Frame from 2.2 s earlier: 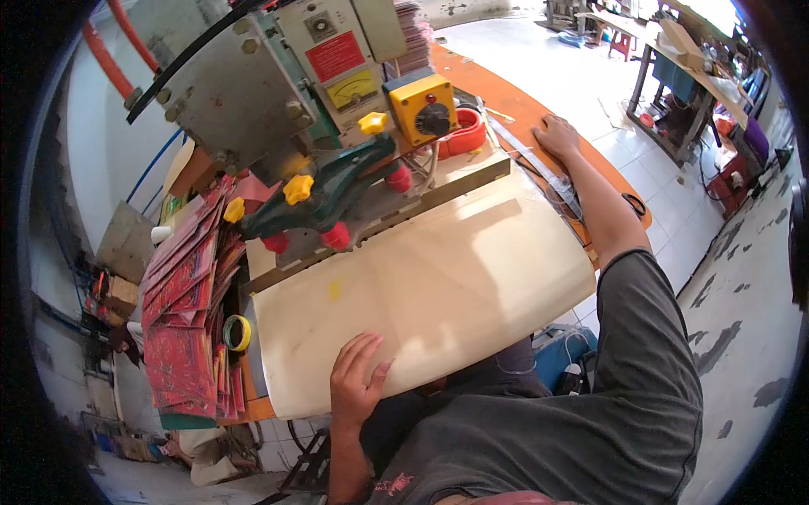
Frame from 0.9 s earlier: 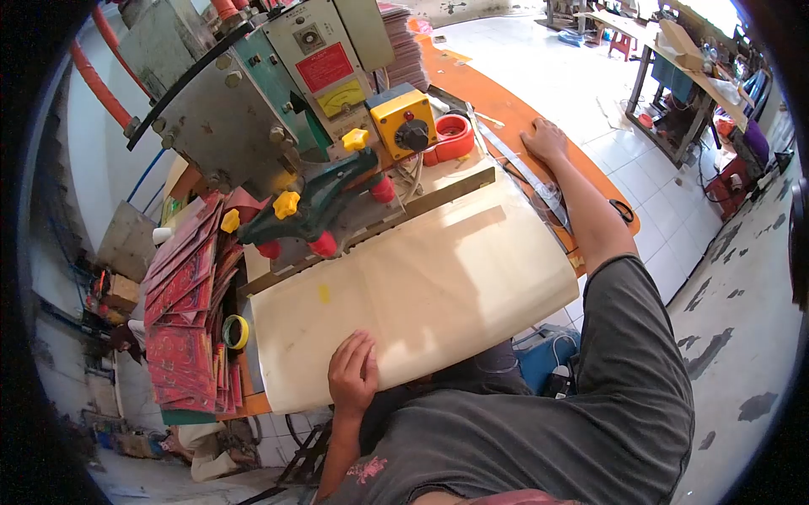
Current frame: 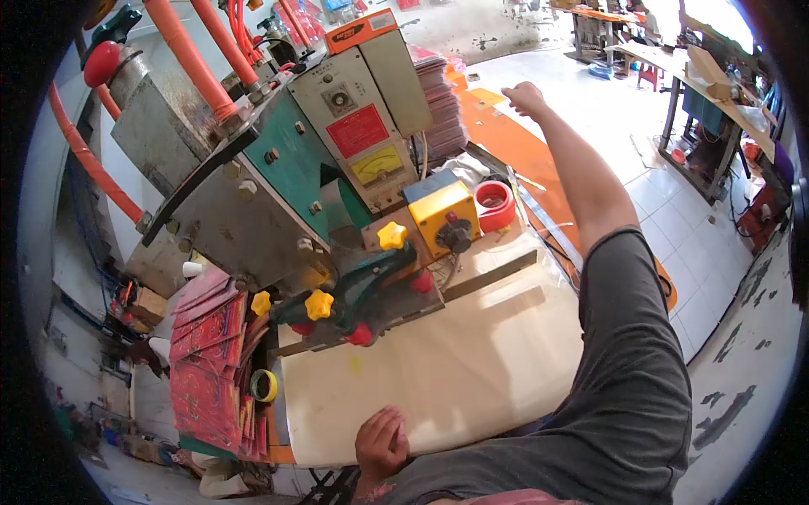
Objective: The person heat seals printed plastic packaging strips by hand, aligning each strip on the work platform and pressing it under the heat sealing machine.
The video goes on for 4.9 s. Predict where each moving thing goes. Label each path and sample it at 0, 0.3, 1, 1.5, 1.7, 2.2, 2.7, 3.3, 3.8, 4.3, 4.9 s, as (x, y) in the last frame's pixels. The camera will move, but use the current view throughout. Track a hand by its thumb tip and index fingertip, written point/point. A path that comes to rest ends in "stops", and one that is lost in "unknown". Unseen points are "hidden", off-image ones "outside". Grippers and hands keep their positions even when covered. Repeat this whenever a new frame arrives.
bundle of red printed packaging strips: (427, 61) (427, 61) (427, 61) (427, 61) (428, 63) (427, 64) (426, 59) (433, 59) (434, 59) (435, 59) (462, 64)
left hand: (399, 428)/(399, 417) (395, 431)/(396, 420) (413, 453)/(410, 427) (413, 448)/(413, 427) (411, 444)/(410, 424) (411, 439)/(404, 421) (404, 433)/(403, 420) (411, 438)/(403, 420) (401, 433)/(403, 421) (404, 429)/(402, 416) (396, 429)/(397, 417)
right hand: (500, 94)/(510, 102) (451, 55)/(458, 68) (431, 58)/(444, 60) (424, 56)/(427, 60) (427, 59)/(432, 60) (427, 55)/(428, 61) (425, 55)/(431, 62) (445, 52)/(452, 61) (448, 51)/(454, 60) (449, 54)/(452, 57) (489, 54)/(484, 55)

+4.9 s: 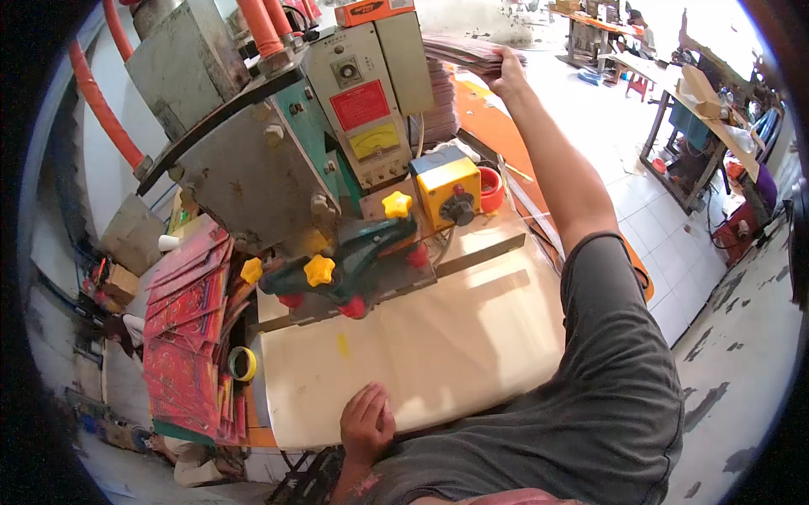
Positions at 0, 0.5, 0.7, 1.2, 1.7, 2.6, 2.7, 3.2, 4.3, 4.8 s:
bundle of red printed packaging strips: (465, 53) (527, 73) (549, 101) (553, 164) (548, 197) stops
red printed packaging strip in clear sleeve: hidden hidden hidden hidden (548, 170) (549, 166) (553, 166) (585, 163) (452, 345) (392, 366)
right hand: (494, 47)/(487, 48) (595, 98)/(582, 89) (615, 132)/(603, 120) (608, 192)/(598, 187) (600, 202)/(582, 218) (591, 205)/(610, 204) (598, 203)/(614, 200) (660, 196)/(661, 190) (637, 292)/(623, 288) (531, 287)/(520, 289)

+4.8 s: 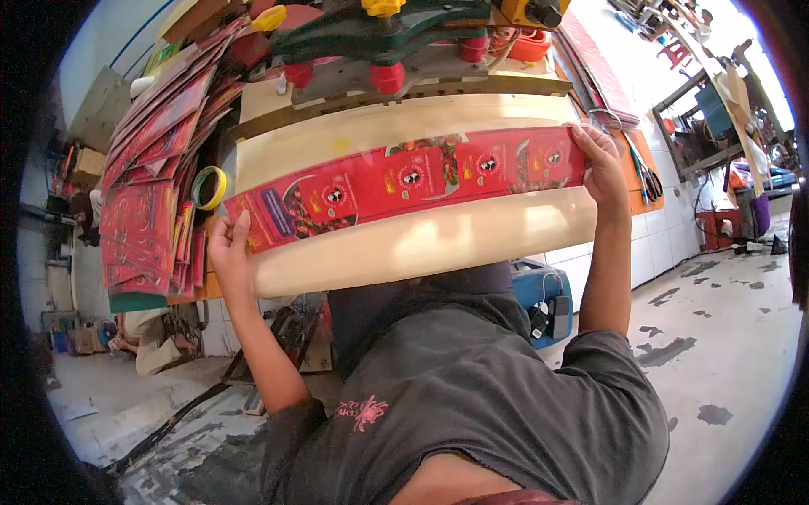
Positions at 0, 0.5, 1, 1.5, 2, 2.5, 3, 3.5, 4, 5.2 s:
red printed packaging strip in clear sleeve: (411, 177) (395, 166) (400, 167) (393, 161) (400, 145) (401, 146) (401, 154) (401, 192) (388, 198) (399, 182)
left hand: (242, 213)/(244, 221) (240, 196)/(242, 200) (240, 201)/(229, 192) (243, 208)/(228, 187) (235, 207)/(223, 190) (232, 204)/(220, 191) (229, 205)/(223, 192) (255, 252)/(245, 233) (251, 264)/(243, 251) (226, 235)/(224, 232)
right hand: (580, 129)/(566, 130) (559, 130)/(547, 129) (558, 128)/(556, 128) (573, 142)/(577, 124) (556, 149)/(557, 123) (556, 152)/(558, 127) (556, 153)/(562, 127) (568, 173)/(567, 158) (570, 177)/(567, 161) (591, 174)/(585, 170)

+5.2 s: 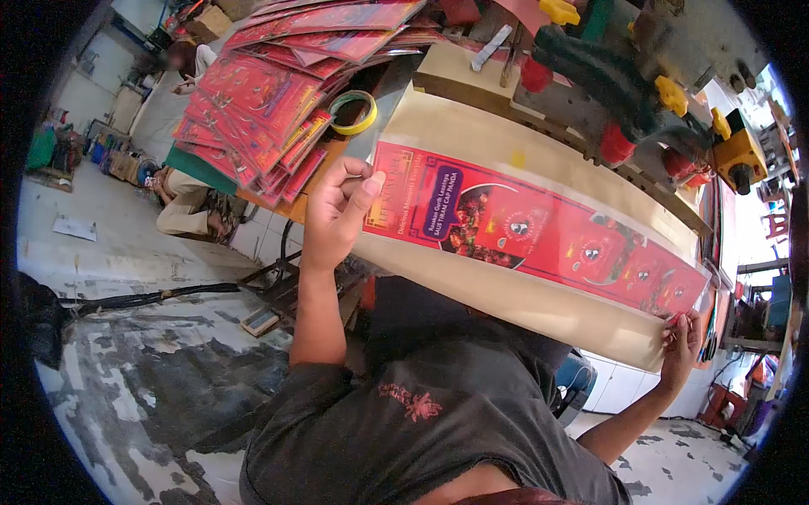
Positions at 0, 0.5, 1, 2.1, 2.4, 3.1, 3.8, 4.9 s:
red printed packaging strip in clear sleeve: (569, 242) (576, 242) (573, 249) (575, 222) (577, 224) (574, 230) (586, 232) (592, 249)
left hand: (374, 182)/(371, 176) (378, 187)/(375, 153) (408, 249)/(392, 164) (379, 191)/(380, 202) (377, 191)/(378, 200) (385, 177)/(387, 182) (360, 176)/(365, 180) (365, 174)/(368, 181)

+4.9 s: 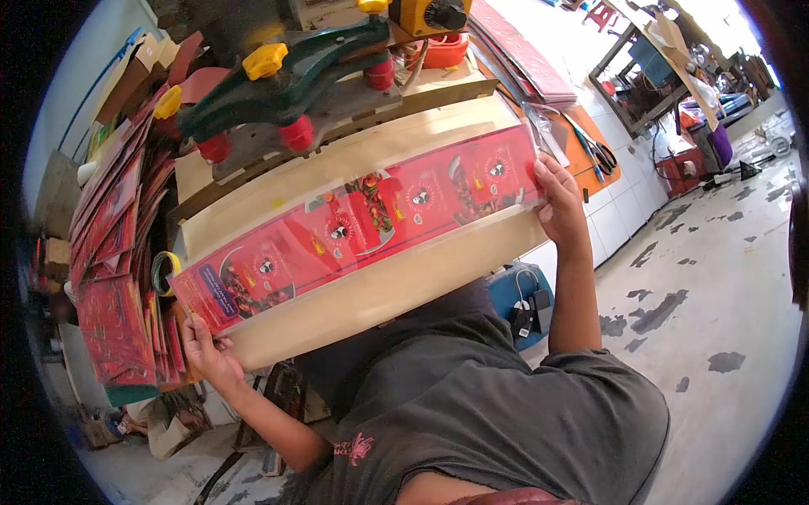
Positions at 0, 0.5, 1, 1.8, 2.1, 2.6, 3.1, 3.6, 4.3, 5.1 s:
red printed packaging strip in clear sleeve: (356, 223) (361, 224) (340, 234) (338, 234) (345, 231) (351, 230) (351, 230) (339, 187) (343, 181) (313, 196)
left hand: (191, 318)/(199, 320) (196, 311)/(203, 313) (203, 307)/(210, 305) (209, 308)/(213, 305) (210, 305)/(212, 298) (215, 300)/(189, 285) (216, 301)/(196, 282) (200, 259)/(200, 244) (200, 257)/(198, 246) (196, 263)/(194, 249)
right hand: (540, 160)/(528, 161) (532, 166)/(522, 171) (525, 165)/(521, 178) (522, 173)/(519, 179) (522, 171)/(520, 182) (520, 170)/(518, 180) (517, 167)/(515, 173) (487, 139)/(484, 128) (482, 132)/(477, 126) (475, 134)/(470, 124)

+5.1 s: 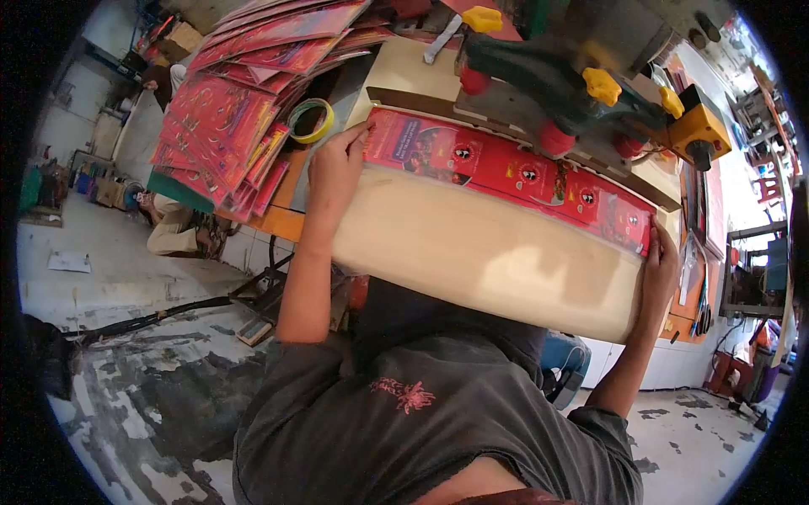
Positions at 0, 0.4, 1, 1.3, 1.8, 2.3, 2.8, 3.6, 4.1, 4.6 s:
red printed packaging strip in clear sleeve: (521, 173) (518, 168) (519, 171) (519, 171) (544, 179) (546, 180) (541, 178) (525, 178) stops
left hand: (361, 136)/(365, 123) (361, 135)/(368, 120) (362, 135)/(370, 120) (365, 135)/(369, 122) (373, 130)/(372, 120) (369, 132)/(369, 120) (371, 132)/(369, 122) (364, 148)/(366, 135) (367, 158)/(363, 149) (370, 157)/(364, 150)

